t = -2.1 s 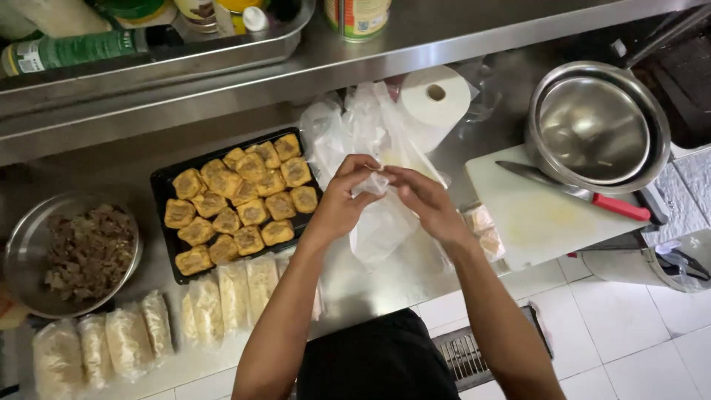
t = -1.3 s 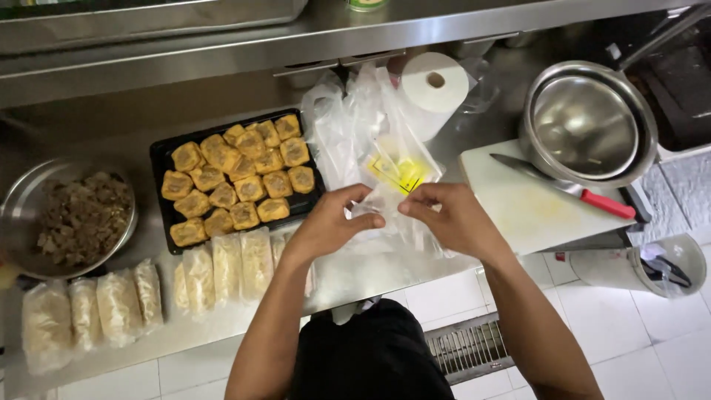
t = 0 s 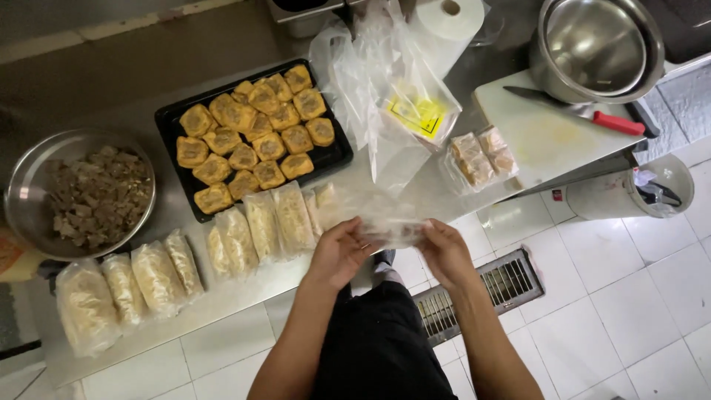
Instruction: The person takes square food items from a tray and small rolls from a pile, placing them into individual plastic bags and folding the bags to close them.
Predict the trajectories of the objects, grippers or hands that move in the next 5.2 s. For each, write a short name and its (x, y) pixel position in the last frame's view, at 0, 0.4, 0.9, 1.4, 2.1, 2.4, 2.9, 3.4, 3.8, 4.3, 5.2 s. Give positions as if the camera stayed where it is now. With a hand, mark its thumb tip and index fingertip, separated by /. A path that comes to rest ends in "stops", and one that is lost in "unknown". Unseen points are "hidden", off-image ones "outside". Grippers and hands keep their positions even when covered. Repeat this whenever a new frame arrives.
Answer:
clear plastic bag: (383, 217) (374, 219) (376, 221) (370, 212) (368, 210) (386, 207) (372, 194) (361, 199) (358, 204) (302, 287) (391, 174)
pair of fried tofu squares: (249, 106) (249, 106) (249, 106) (249, 106) (249, 106) (249, 106) (249, 106) (246, 105) (235, 105) (230, 117) (407, 193)
left hand: (359, 216)/(364, 225) (342, 194)/(354, 214) (356, 214)/(349, 195) (334, 196)/(354, 194) (334, 201)/(330, 196) (367, 219)/(367, 211) (366, 214)/(370, 199) (348, 212)/(352, 193) (340, 221)/(345, 202) (279, 324)/(291, 293) (381, 198)/(380, 174)
right hand: (423, 225)/(414, 223) (378, 252)/(413, 211) (409, 210)/(394, 213) (404, 201)/(389, 201) (382, 246)/(396, 244) (375, 229)/(379, 229) (339, 158)/(347, 158) (262, 102)/(275, 96) (226, 107)/(247, 96) (223, 144)/(221, 110) (418, 199)/(404, 174)

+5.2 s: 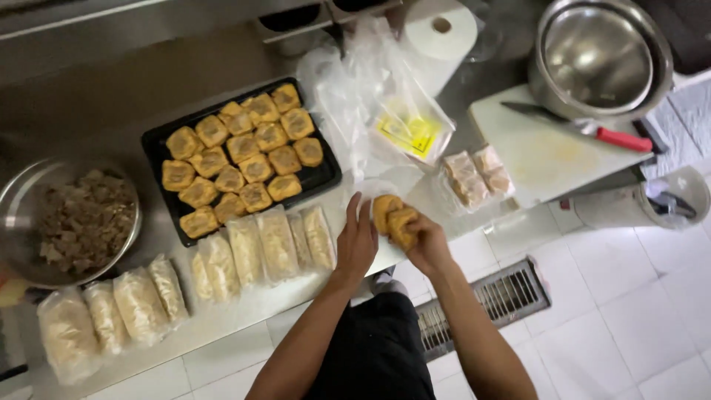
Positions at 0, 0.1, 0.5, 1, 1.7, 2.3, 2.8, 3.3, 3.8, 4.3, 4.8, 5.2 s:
clear plastic bag: (379, 200) (381, 205) (382, 209) (373, 214) (372, 211) (367, 210) (365, 206) (374, 200) (377, 196) (374, 196) (374, 193) (405, 184)
pair of fried tofu squares: (396, 220) (395, 230) (393, 221) (379, 230) (374, 217) (367, 205) (365, 201) (374, 197) (377, 190) (373, 190) (374, 189) (401, 196)
left hand: (370, 224)/(368, 200) (374, 234)/(371, 207) (375, 239)/(380, 208) (372, 253)/(374, 221) (362, 243)/(365, 217) (364, 245)/(362, 238) (363, 233)/(353, 211) (360, 227)/(350, 200) (362, 218)/(348, 182) (365, 208)/(349, 187) (356, 211)/(355, 206) (379, 174)/(379, 162)
right hand: (407, 227)/(393, 200) (403, 234)/(392, 211) (396, 224)/(404, 211) (379, 233)/(375, 225) (369, 244)/(376, 219) (374, 235)/(380, 232) (372, 228)/(387, 186) (386, 218)/(389, 182) (394, 215)/(401, 202) (385, 213)/(388, 197) (392, 219)/(396, 211) (430, 174)/(440, 162)

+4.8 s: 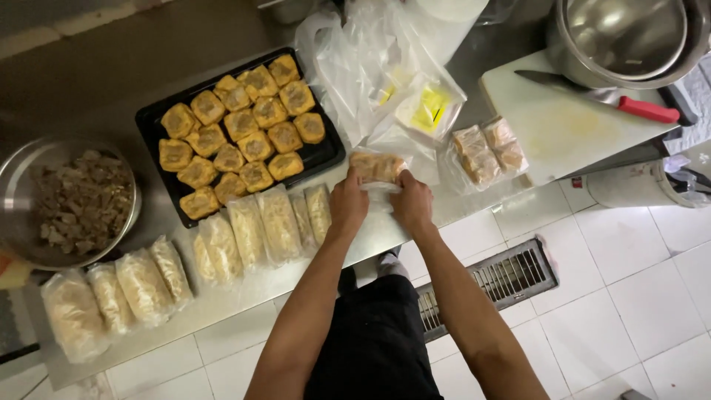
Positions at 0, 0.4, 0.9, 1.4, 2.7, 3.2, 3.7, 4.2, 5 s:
clear plastic bag: (378, 171) (409, 161) (523, 45) (504, 56) (506, 74) stops
clear plastic bag: (402, 142) (402, 142) (402, 142) (402, 142) (402, 142) (402, 142) (387, 183) (364, 213) (341, 202)
pair of fried tofu squares: (378, 167) (405, 174) (517, 49) (484, 61) (489, 67) stops
left hand: (360, 190)/(358, 185) (383, 150)/(382, 137) (504, 44)/(513, 21) (509, 73)/(519, 42) (291, 246)/(293, 238) (342, 240)/(349, 233) (382, 171)/(381, 176) (366, 218)/(358, 228) (334, 215)/(333, 217)
right hand: (397, 198)/(402, 190) (437, 149)/(448, 136) (541, 40)/(550, 18) (518, 71)/(539, 50) (357, 149)/(367, 112) (402, 104)/(412, 99) (393, 177)/(404, 170) (363, 237)/(381, 234) (371, 221)/(371, 219)

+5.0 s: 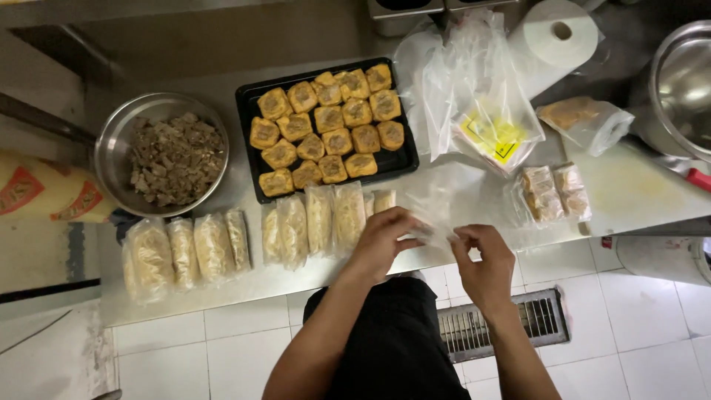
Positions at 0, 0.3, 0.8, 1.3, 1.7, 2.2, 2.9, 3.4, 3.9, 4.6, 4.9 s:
clear plastic bag: (431, 211) (417, 226) (410, 217) (416, 204) (403, 207) (393, 204) (370, 195) (331, 231) (251, 271) (304, 217) (331, 194)
fried tofu square: (276, 182) (276, 182) (276, 182) (276, 182) (276, 182) (276, 182) (276, 182) (276, 182) (272, 183) (317, 168) (362, 211)
left hand: (421, 221)/(419, 223) (385, 198)/(388, 217) (413, 227)/(380, 199) (375, 201)/(377, 186) (376, 209)/(376, 198) (378, 190)/(357, 188) (368, 209)/(367, 211) (321, 249)/(329, 251) (232, 303)/(236, 284) (277, 230)/(278, 213) (331, 217)/(324, 204)
right hand: (453, 235)/(456, 233) (451, 220)/(442, 222) (434, 215)/(423, 213) (406, 219)/(409, 220) (424, 214)/(419, 206) (395, 223)/(399, 217) (384, 228)/(375, 204) (331, 250)/(341, 251) (281, 184)/(274, 174) (315, 187)/(324, 144) (347, 222)/(374, 215)

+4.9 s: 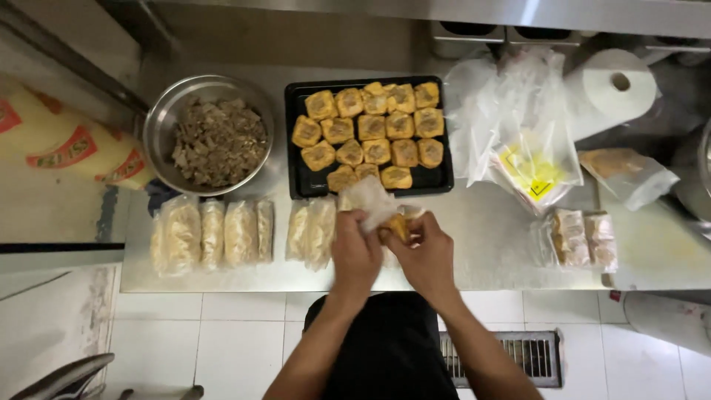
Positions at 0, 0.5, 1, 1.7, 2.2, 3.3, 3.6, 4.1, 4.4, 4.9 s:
clear plastic bag: (370, 203) (480, 239) (481, 234) (486, 235) (490, 239) (470, 235) (478, 235) (479, 244) (489, 238) (494, 235)
fried tofu square: (398, 226) (476, 239) (475, 232) (485, 228) (488, 232) (477, 225) (485, 227) (488, 238) (502, 234) (508, 231)
fried tofu square: (341, 179) (341, 179) (341, 179) (341, 179) (344, 182) (459, 261) (463, 261) (460, 266) (470, 258) (479, 235)
left hand: (367, 227)/(362, 212) (464, 270)/(464, 265) (453, 259)/(461, 243) (457, 263)/(457, 249) (447, 259)/(453, 249) (448, 267)/(448, 258) (451, 263)/(445, 258) (463, 231)/(459, 235) (467, 226)/(458, 227) (466, 257)/(463, 257)
right hand: (381, 234)/(409, 232) (479, 257)/(476, 259) (465, 257)/(485, 254) (487, 244)/(497, 234) (349, 190)/(347, 172) (462, 252)/(458, 255) (457, 260)/(466, 263) (469, 264)/(464, 263) (475, 256)/(476, 255) (474, 248)/(487, 255)

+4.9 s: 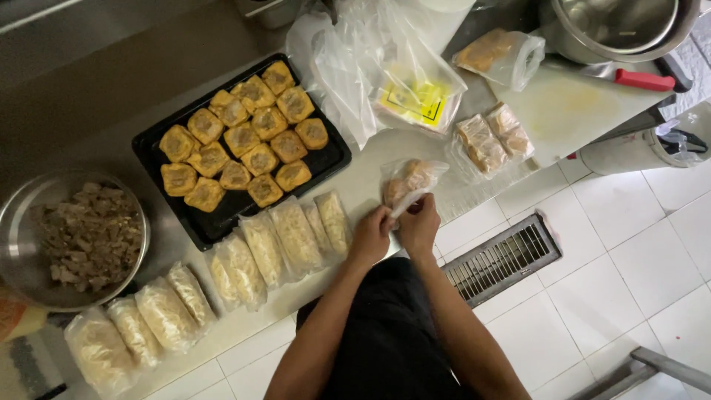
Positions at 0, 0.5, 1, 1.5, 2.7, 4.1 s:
clear plastic bag: (409, 184) (398, 181) (376, 194) (383, 203) (392, 202) (391, 172)
fried tofu square: (419, 173) (407, 168) (395, 176) (395, 188) (403, 192) (396, 191)
fried tofu square: (396, 191) (381, 185) (372, 190) stops
left hand: (392, 219)/(391, 220) (391, 224)/(390, 227) (391, 237)/(387, 243) (379, 190)/(367, 186) (390, 231)/(385, 229) (368, 152)/(364, 151)
right hand: (397, 206)/(413, 205) (407, 208)/(407, 198) (394, 186)/(386, 166) (408, 207)/(392, 174) (417, 213)/(422, 210) (418, 174)/(421, 159)

